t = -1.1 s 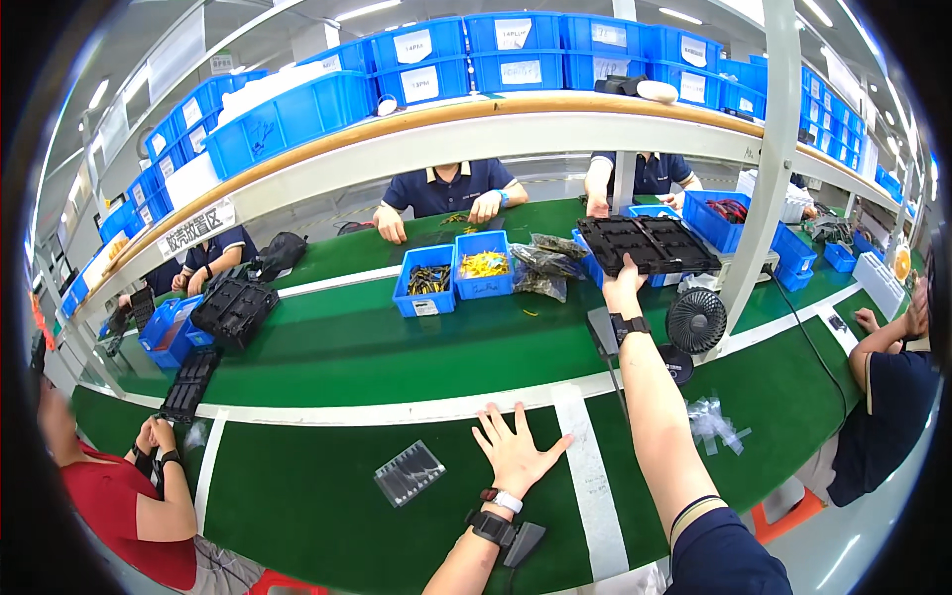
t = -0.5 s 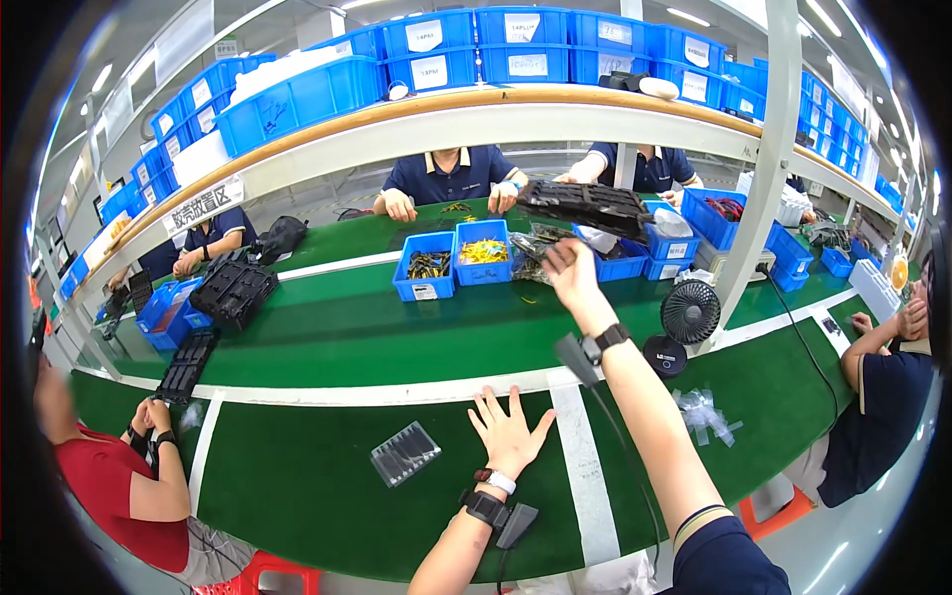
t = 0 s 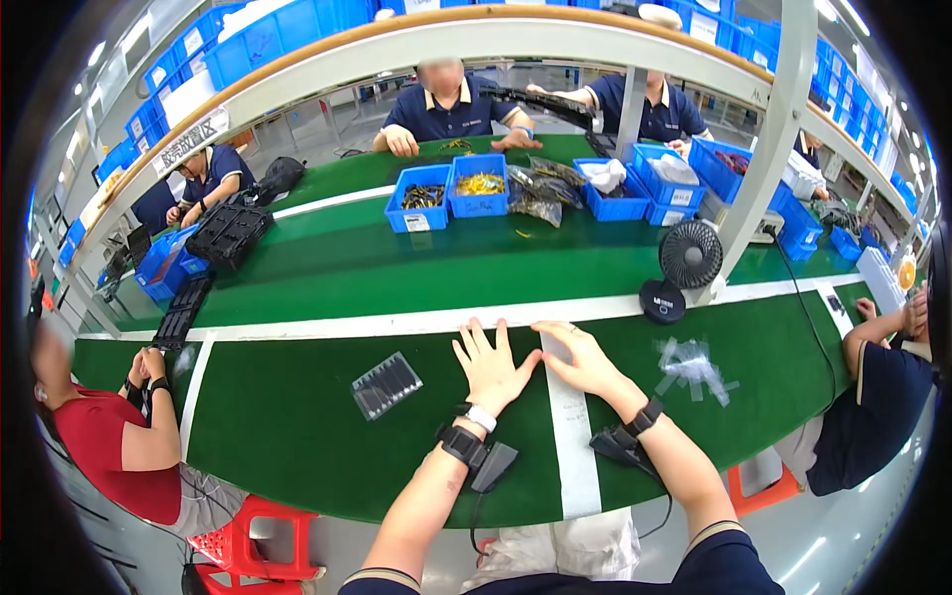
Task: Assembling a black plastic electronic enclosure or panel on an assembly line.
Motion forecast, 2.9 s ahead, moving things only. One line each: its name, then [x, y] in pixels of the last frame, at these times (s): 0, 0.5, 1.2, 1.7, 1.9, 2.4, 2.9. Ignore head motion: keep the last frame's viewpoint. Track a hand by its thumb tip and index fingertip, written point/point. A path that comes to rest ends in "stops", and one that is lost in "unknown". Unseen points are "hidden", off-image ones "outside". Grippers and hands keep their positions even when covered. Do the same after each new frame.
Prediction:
right hand: [546, 360]/[533, 327] [540, 357]/[528, 338] [541, 350]/[529, 320] [527, 366]/[512, 335] [530, 365]/[514, 334] [533, 360]/[518, 323] [754, 463]/[764, 441]

